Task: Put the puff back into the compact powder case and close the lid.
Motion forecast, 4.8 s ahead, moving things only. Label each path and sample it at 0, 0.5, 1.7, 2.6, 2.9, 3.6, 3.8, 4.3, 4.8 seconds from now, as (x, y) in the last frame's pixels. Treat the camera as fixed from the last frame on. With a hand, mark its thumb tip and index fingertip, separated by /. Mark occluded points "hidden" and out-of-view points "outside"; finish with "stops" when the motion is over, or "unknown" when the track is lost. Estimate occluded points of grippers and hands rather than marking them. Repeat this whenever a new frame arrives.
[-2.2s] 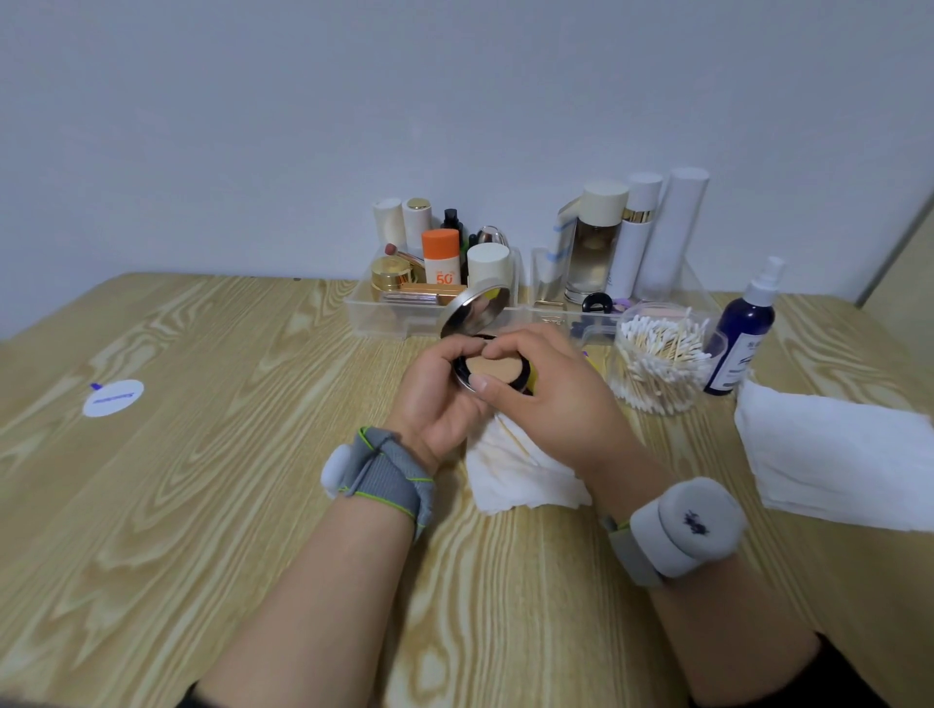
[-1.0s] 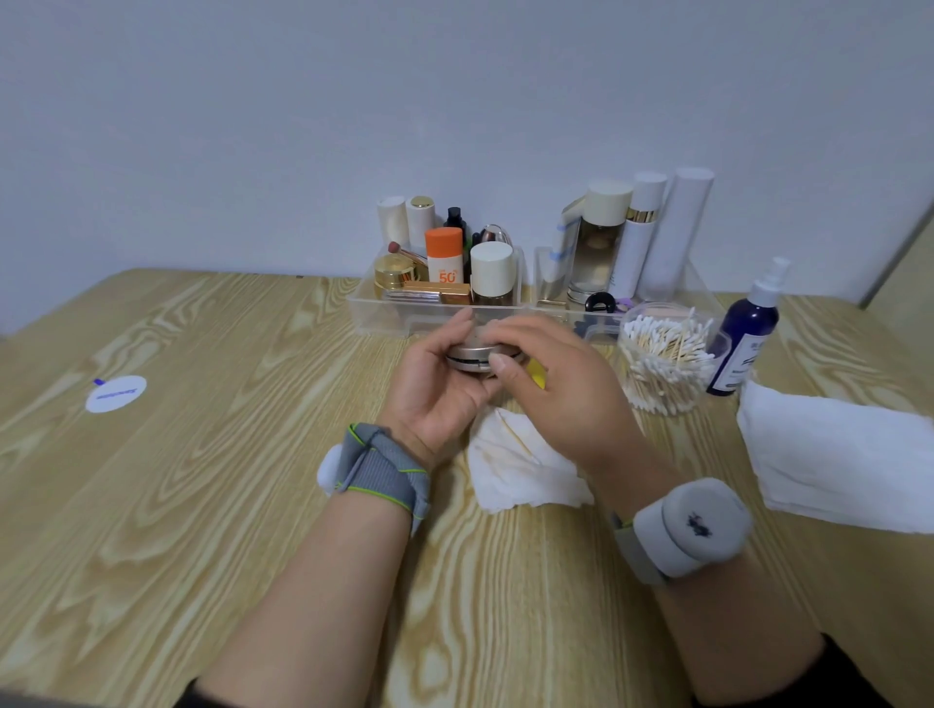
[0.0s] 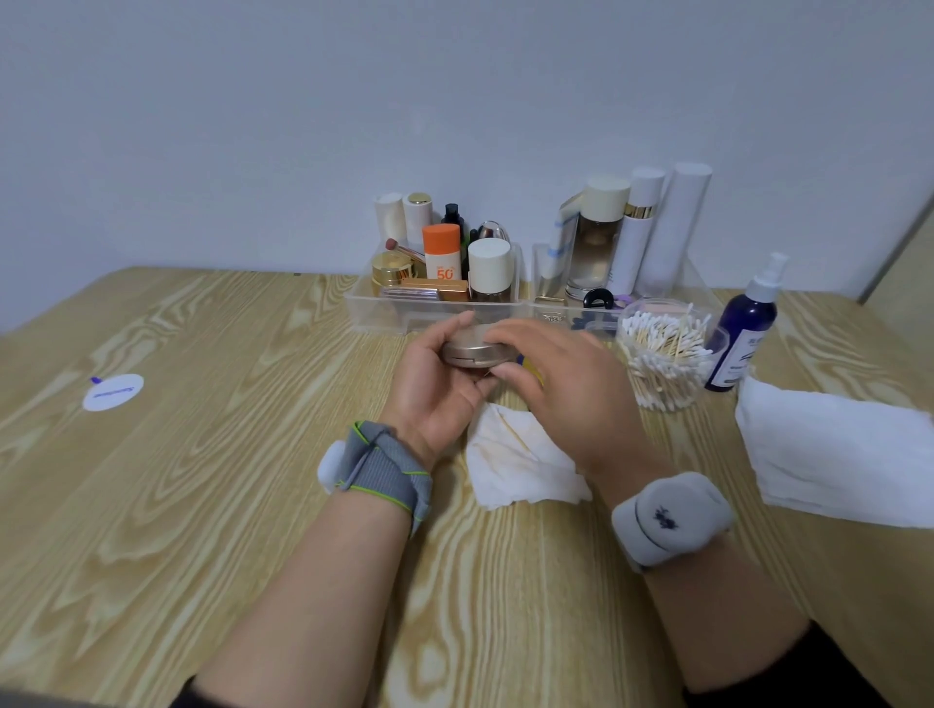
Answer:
round silver powder compact: (479, 347) (473, 349) (451, 337) hidden hidden (469, 358) (474, 356) (489, 352) (503, 348)
stained white tissue: (520, 461) (520, 461) (520, 461) (500, 391) (501, 362) (495, 358) (496, 360) (483, 369) (544, 329)
wooden cotton swab: (512, 432) (512, 432) (595, 459) (601, 469) stops
left hand: (476, 319)/(488, 321) (469, 332)/(471, 319) (448, 337)/(449, 310) (450, 296)/(518, 318) (472, 304)/(532, 313) (443, 291)/(521, 313) (446, 291)/(532, 318) (438, 292)/(521, 324) (499, 321)/(520, 318)
right hand: (498, 362)/(488, 334) (499, 373)/(515, 341) (592, 402)/(596, 403) (519, 365)/(499, 363) (516, 338)/(502, 326) (492, 348)/(478, 332) (488, 347)/(473, 330) (479, 363)/(462, 350) (559, 311)/(540, 310)

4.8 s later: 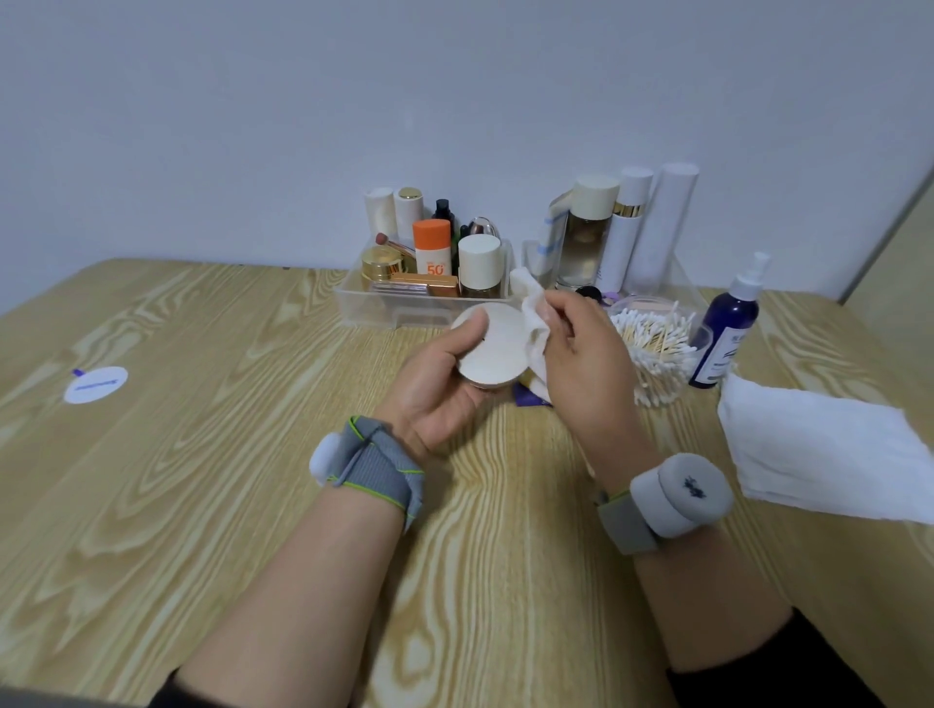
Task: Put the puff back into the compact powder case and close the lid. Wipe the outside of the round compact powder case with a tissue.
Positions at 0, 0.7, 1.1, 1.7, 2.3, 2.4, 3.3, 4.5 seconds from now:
round silver powder compact: (492, 343) (467, 325) (488, 333) (461, 342) (452, 346) (449, 345) hidden (444, 347)
stained white tissue: (533, 324) (506, 350) (534, 338) (530, 347) (504, 351) (500, 352) (486, 404) (487, 470)
blue square compact with yellow lid: (527, 394) (527, 394) (527, 394) (527, 394) (527, 394) (527, 394) hidden (532, 371)
left hand: (488, 317)/(509, 314) (475, 300)/(476, 275) (513, 372)/(480, 285) (485, 362)/(438, 313) (473, 363)/(426, 317) (470, 366)/(427, 316) (476, 363)/(482, 350) (490, 364)/(461, 380)
right hand: (548, 307)/(529, 306) (512, 312)/(492, 321) (533, 312)/(529, 341) (549, 316)/(541, 316) (524, 317)/(509, 318) (527, 318)/(510, 319) (487, 362)/(500, 359) (508, 367)/(514, 332)

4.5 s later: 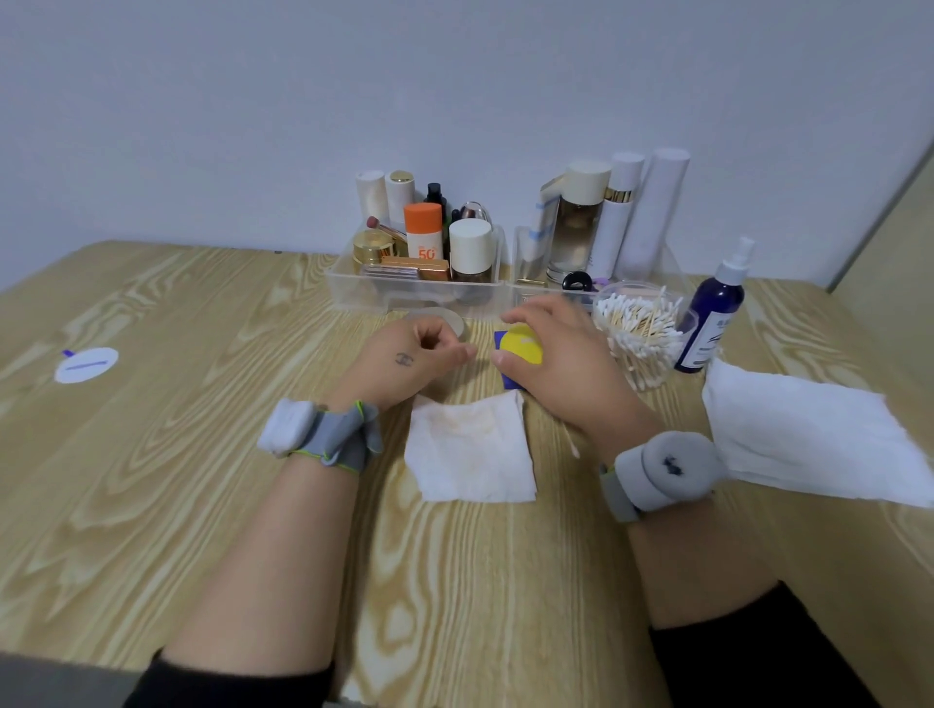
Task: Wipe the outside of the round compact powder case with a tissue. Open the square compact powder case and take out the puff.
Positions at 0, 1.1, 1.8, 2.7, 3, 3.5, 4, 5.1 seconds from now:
blue square compact with yellow lid: (518, 352) (512, 351) (488, 330) (479, 319) (486, 321) (470, 321) (460, 320) (453, 321)
beige and blue puff with yellow ribbon: hidden hidden hidden hidden (497, 321) (478, 326) (473, 333) (509, 318)
left hand: (478, 345)/(449, 362) (472, 347)/(478, 333) (453, 285)/(477, 297) (443, 264)/(455, 269) (480, 275)/(447, 254) (459, 278)/(459, 287) (414, 273)/(455, 276) (425, 297)/(437, 290)
right hand: (495, 349)/(503, 314) (491, 362)/(533, 311) (469, 338)/(497, 295) (483, 316)/(478, 287) (519, 284)/(505, 275) (458, 333)/(511, 261) (462, 353)/(469, 302) (537, 314)/(514, 303)

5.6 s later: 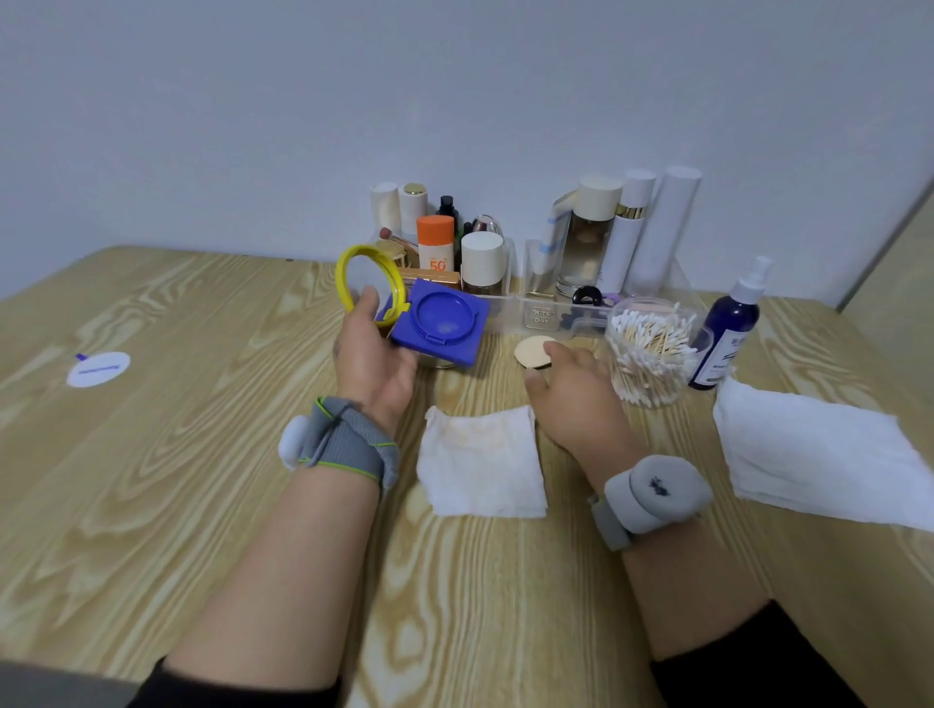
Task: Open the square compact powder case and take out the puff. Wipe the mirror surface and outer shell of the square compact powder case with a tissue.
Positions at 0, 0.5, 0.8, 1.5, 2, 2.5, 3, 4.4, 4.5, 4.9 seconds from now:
stained white tissue: (482, 463) (482, 463) (481, 465) (524, 376) (521, 344) (501, 338) (481, 363) (485, 344) (480, 356) (496, 349)
blue square compact with yellow lid: (428, 312) (438, 320) (441, 323) (468, 336) (505, 381) (498, 384) (484, 385) stops
left hand: (380, 288)/(395, 286) (393, 274)/(420, 279) (376, 264)/(426, 270) (430, 268)/(476, 292) (456, 275)/(521, 298) (461, 286)/(525, 310) (440, 274)/(507, 300) (433, 277)/(503, 295) (428, 279)/(500, 294) (435, 280)/(511, 306)
right hand: (537, 369)/(549, 340) (466, 384)/(482, 381) (462, 445)/(478, 430) (510, 327)/(517, 334) (513, 319)/(509, 309) (492, 331)/(484, 320) (475, 359)/(448, 331) (485, 341)/(463, 311) (478, 349)/(453, 324) (504, 340)/(486, 323)

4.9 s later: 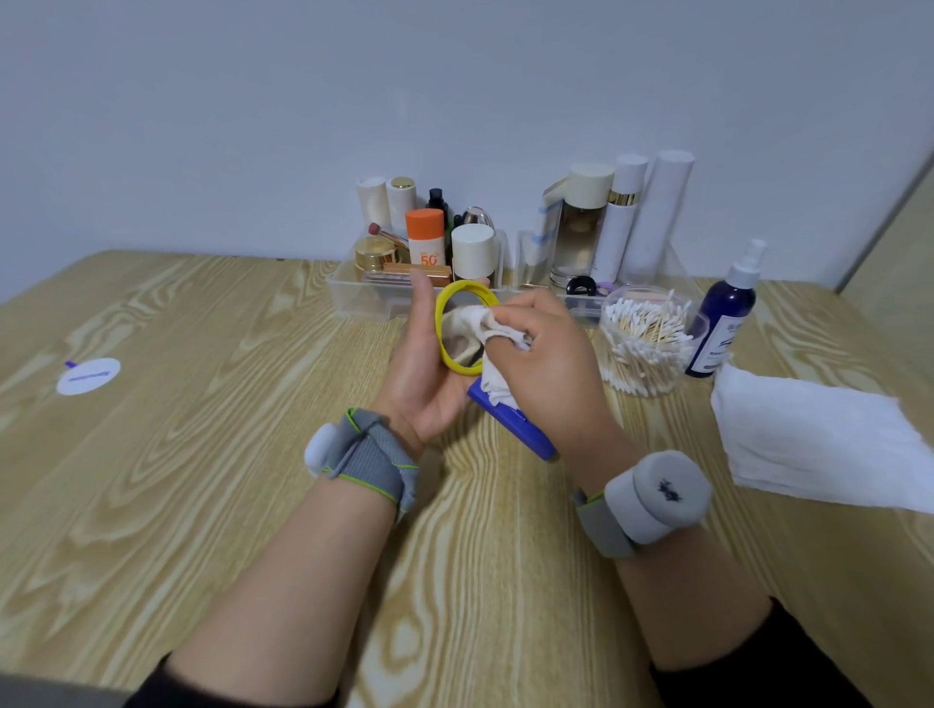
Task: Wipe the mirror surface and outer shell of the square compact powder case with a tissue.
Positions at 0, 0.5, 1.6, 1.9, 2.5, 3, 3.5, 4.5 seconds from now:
stained white tissue: (487, 343) (481, 355) (491, 333) (484, 362) (484, 349) (478, 358) (472, 369) (484, 344)
blue square compact with yellow lid: (483, 382) (482, 383) (478, 377) (468, 354) (473, 367) (461, 354) (462, 328) (470, 338)
left hand: (423, 275)/(501, 299) (434, 259)/(487, 297) (428, 271)/(498, 290) (422, 267)/(486, 283) (420, 265)/(490, 291) (418, 270)/(498, 296) (412, 273)/(504, 299) (459, 261)/(487, 288)
right hand: (495, 334)/(477, 316) (485, 343)/(462, 339) (502, 335)/(483, 302) (489, 342)/(479, 344) (488, 330)/(469, 314) (477, 333)/(462, 310) (458, 341)/(440, 333) (496, 334)/(482, 311)

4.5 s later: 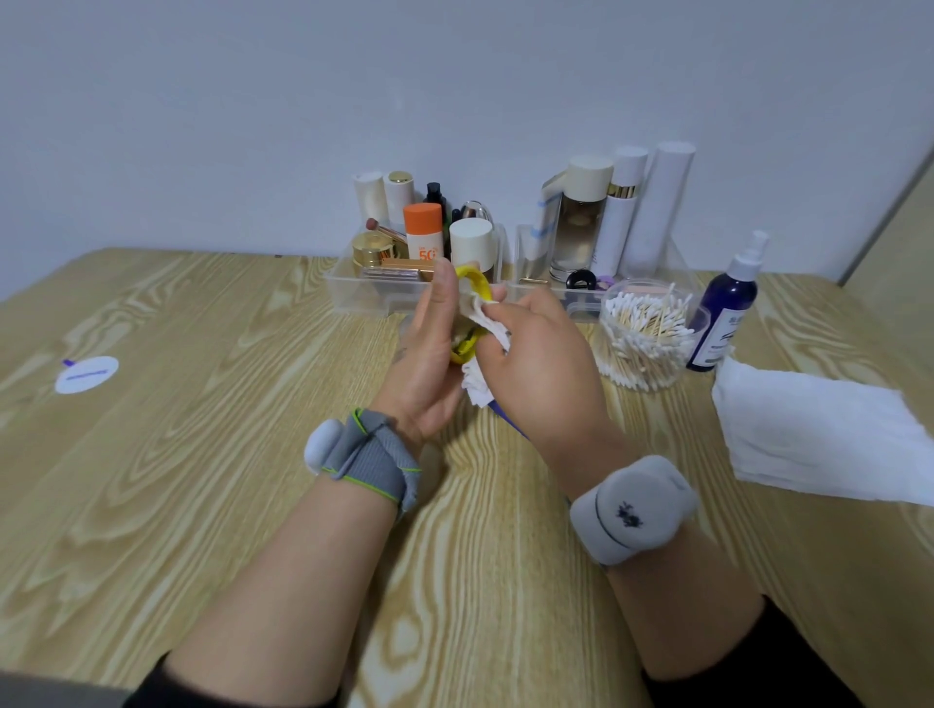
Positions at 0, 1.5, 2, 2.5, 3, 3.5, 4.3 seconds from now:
stained white tissue: (483, 339) (534, 293) (521, 297) (515, 300) (524, 289) (509, 302) (487, 316)
blue square compact with yellow lid: (468, 333) (452, 345) (446, 338) (451, 341) (465, 351) (501, 381) (497, 384)
left hand: (456, 255)/(485, 282) (346, 259)/(430, 266) (405, 270)/(442, 277) (420, 280)/(456, 280) (370, 263)/(471, 286) (441, 273)/(518, 298) (455, 280)/(513, 300)
right hand: (495, 329)/(481, 305) (520, 295)/(518, 291) (497, 308)/(502, 327) (499, 312)/(497, 323) (526, 290)/(517, 313) (509, 304)/(499, 279) (484, 320)/(474, 292)

